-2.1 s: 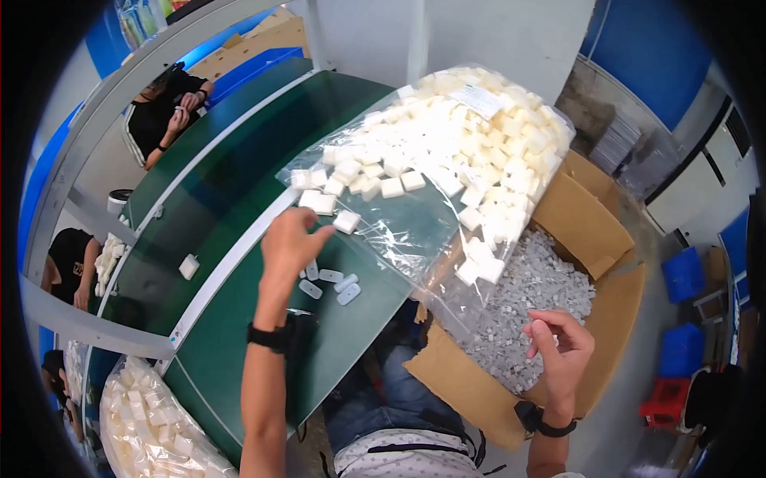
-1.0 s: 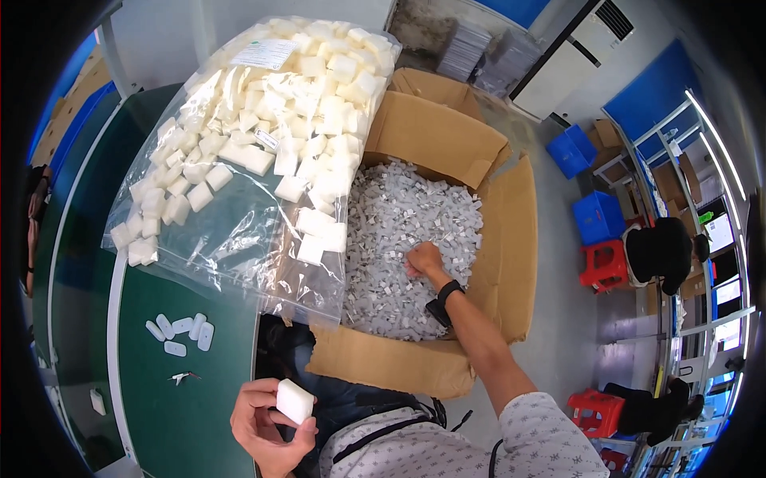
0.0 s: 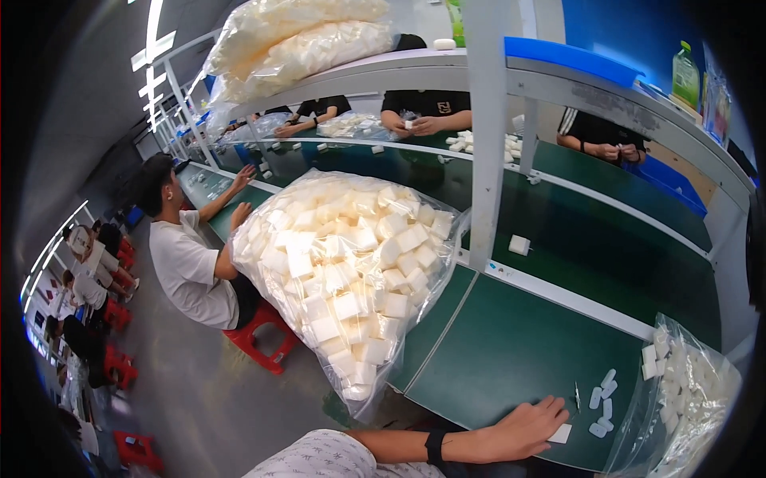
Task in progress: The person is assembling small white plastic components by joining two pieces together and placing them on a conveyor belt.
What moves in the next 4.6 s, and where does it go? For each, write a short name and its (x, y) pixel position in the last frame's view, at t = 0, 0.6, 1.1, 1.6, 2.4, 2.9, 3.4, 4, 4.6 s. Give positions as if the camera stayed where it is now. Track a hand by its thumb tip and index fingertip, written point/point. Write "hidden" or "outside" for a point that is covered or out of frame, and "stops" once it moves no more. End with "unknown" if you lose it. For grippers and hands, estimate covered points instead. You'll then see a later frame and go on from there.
white plastic housing: (559, 434) (570, 448) outside outside outside outside outside outside outside
left hand: (544, 445)/(559, 417) (571, 439)/(570, 445) outside outside outside outside outside outside outside/(599, 465)

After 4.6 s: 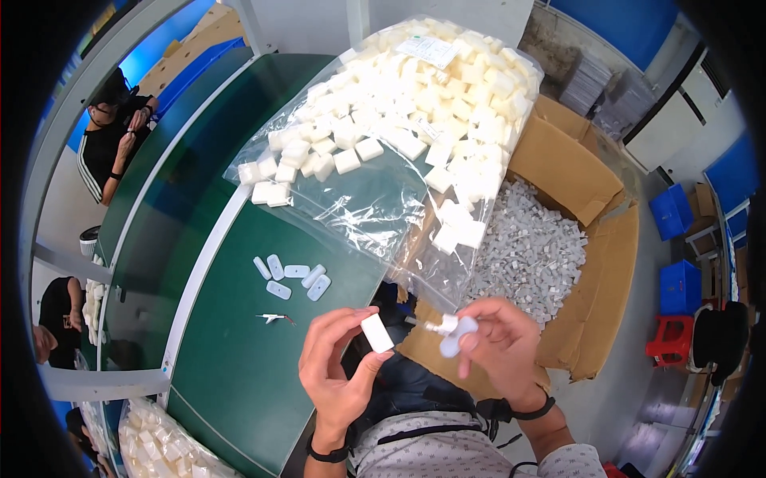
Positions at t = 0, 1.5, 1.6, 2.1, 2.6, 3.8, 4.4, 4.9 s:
white plastic housing: (377, 333) (397, 338) (399, 346) (405, 353) (163, 251) (174, 337) stops
white plastic housing: (279, 194) (279, 194) (279, 194) (279, 194) (279, 194) (291, 263) (364, 339) (368, 337)
gray cap with wired insert: (457, 337) (429, 343) (427, 350) (430, 352) hidden hidden hidden hidden
left hand: (387, 347)/(362, 310) (381, 352)/(375, 324) (374, 342)/(374, 327) (378, 344)/(386, 337) (154, 251)/(155, 254) (278, 261)/(300, 243) (365, 345)/(368, 325) (368, 343)/(372, 323)
right hand: (459, 341)/(459, 315) (415, 355)/(431, 326) (413, 362)/(428, 332) (417, 361)/(426, 337) (502, 300)/(506, 277) (519, 234)/(522, 237) (498, 256)/(507, 262) (505, 257)/(508, 263)

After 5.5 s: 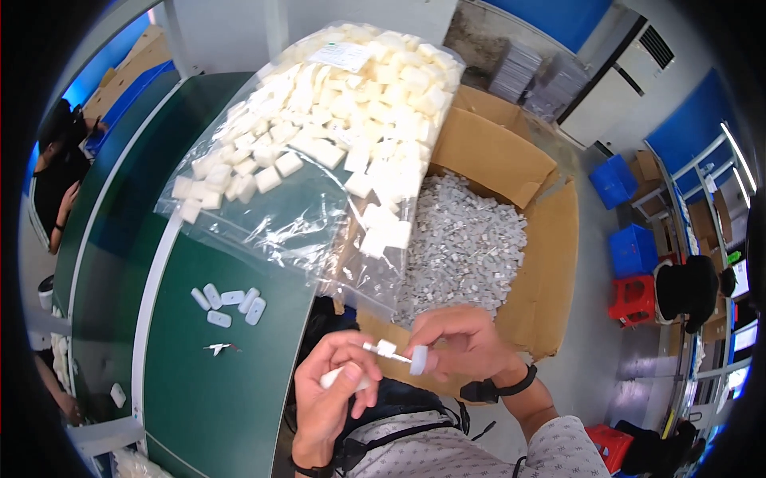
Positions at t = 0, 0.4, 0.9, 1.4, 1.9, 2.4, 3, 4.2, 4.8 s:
white plastic housing: (341, 379) (317, 389) (325, 401) (323, 400) (311, 390) (308, 397) (310, 403) (304, 409) (307, 416)
gray cap with wired insert: (418, 360) (385, 358) (384, 351) (389, 367) (357, 380) (363, 382) (363, 367) (342, 395) (345, 395)
left hand: (355, 358)/(367, 350) (352, 364)/(347, 361) (357, 363)/(345, 358) (372, 379)/(363, 367) (351, 379)/(338, 371) (350, 377)/(334, 364) (336, 374)/(326, 373) (339, 388)/(324, 387) (346, 387)/(331, 390)
right hand: (421, 355)/(413, 351) (399, 356)/(380, 360) (389, 367)/(375, 350) (395, 384)/(387, 360) (374, 389)/(369, 364) (377, 388)/(372, 365) (373, 384)/(365, 350) (354, 403)/(359, 379) (361, 400)/(362, 382)

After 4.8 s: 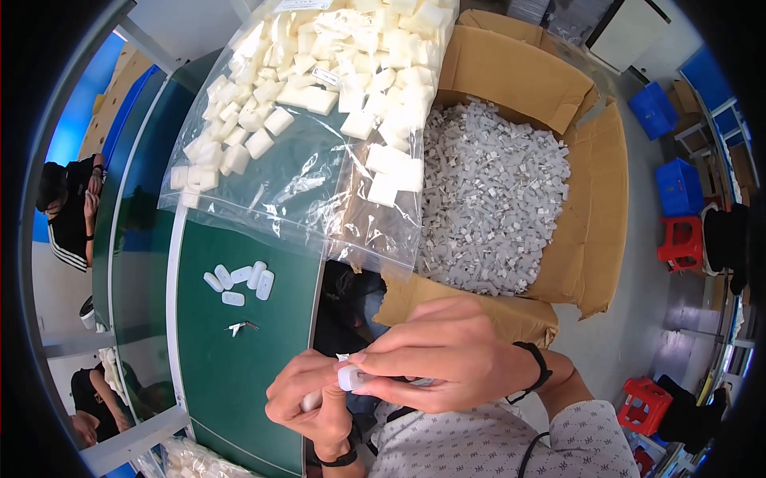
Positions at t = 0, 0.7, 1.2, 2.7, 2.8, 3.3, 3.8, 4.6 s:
white plastic housing: (311, 400) (312, 400) (283, 391) (283, 378) (279, 376) (269, 364) (286, 368) (275, 398)
gray cap with wired insert: (349, 378) (352, 364) (357, 346) (381, 346) (384, 341) (370, 364) (373, 333) (377, 353)
left hand: (351, 367)/(339, 370) (352, 358)/(341, 358) (343, 355)/(347, 345) (350, 350)/(313, 319) (354, 346)/(316, 316) (350, 334)/(309, 308) (348, 337)/(314, 317) (304, 341)/(323, 335)
right hand: (368, 383)/(365, 365) (369, 376)/(362, 353) (389, 350)/(348, 361) (386, 345)/(375, 332) (390, 332)/(373, 327) (373, 375)/(365, 350) (372, 336)/(369, 316) (371, 363)/(368, 333)

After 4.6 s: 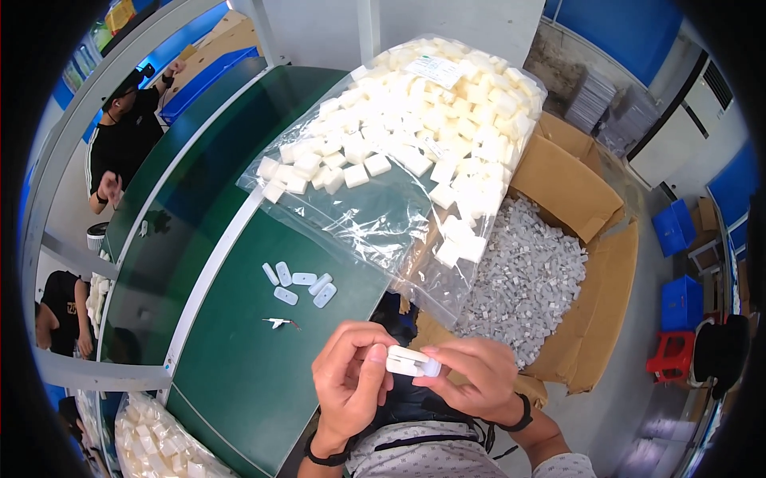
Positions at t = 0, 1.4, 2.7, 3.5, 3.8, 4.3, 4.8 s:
white plastic housing: (405, 361) (170, 320) stops
white plastic housing: (273, 190) (249, 190) (408, 362) (416, 371) (405, 370) (385, 373) (382, 384)
gray cap with wired insert: hidden hidden hidden (485, 357) (441, 361) (433, 359) (425, 373)
left hand: (377, 344)/(388, 344) (284, 210)/(265, 192) (400, 375)/(404, 350) (441, 376)/(432, 363) (433, 370)/(429, 355) (416, 364)/(406, 343) (414, 371)/(414, 363)
right hand: (415, 379)/(429, 350) (521, 326)/(519, 318) (519, 314)/(517, 313) (494, 338)/(494, 334) (454, 357)/(453, 337) (434, 370)/(438, 348) (426, 385)/(432, 360)

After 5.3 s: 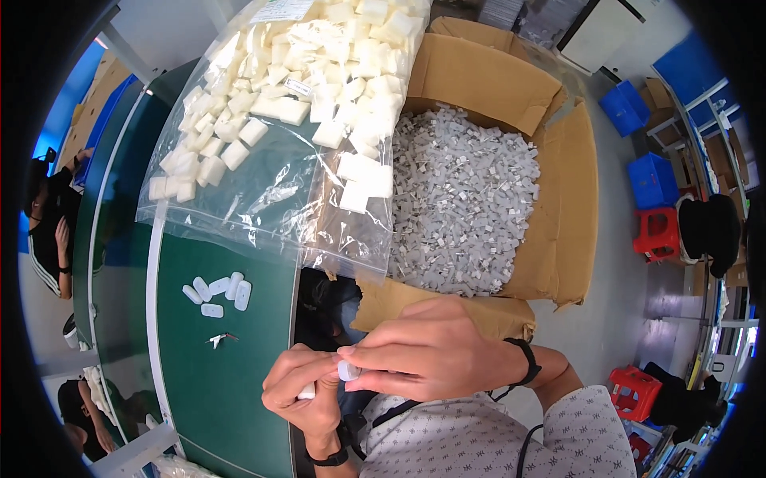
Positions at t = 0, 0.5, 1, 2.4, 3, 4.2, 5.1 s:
white plastic housing: (306, 391) (308, 393) (306, 370) (310, 339) (319, 340) (325, 341) (330, 350)
gray cap with wired insert: (348, 369) (347, 363) (346, 344) (355, 361) (364, 341) (353, 339) (357, 350)
left hand: (348, 359)/(336, 354) (348, 356)/(334, 355) (334, 354)/(334, 349) (331, 353)/(285, 323) (342, 355)/(295, 327) (333, 343)/(294, 335) (295, 343)/(298, 340)
right hand: (361, 387)/(350, 358) (358, 382)/(348, 351) (371, 355)/(329, 367) (361, 369)/(336, 337) (360, 348)/(349, 323) (350, 354)/(341, 323) (352, 363)/(345, 333)

